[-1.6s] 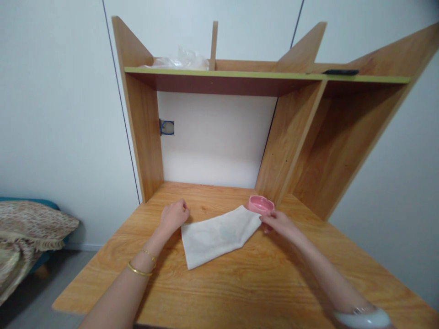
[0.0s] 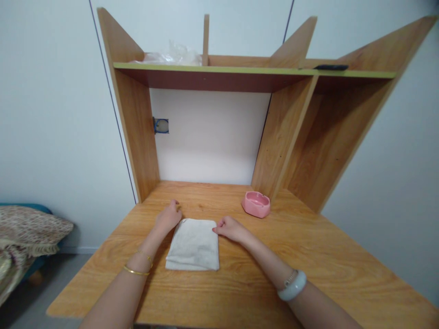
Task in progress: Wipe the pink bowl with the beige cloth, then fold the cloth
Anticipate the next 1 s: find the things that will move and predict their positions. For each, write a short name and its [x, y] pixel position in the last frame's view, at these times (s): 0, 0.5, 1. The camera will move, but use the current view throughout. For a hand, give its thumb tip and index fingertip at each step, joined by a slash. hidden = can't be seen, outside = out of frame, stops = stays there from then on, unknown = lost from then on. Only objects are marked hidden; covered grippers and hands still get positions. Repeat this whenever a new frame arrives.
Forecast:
beige cloth: [194, 245] [234, 239] [272, 234]
left hand: [178, 212]/[177, 206] [181, 213]/[180, 207] [188, 212]/[189, 212]

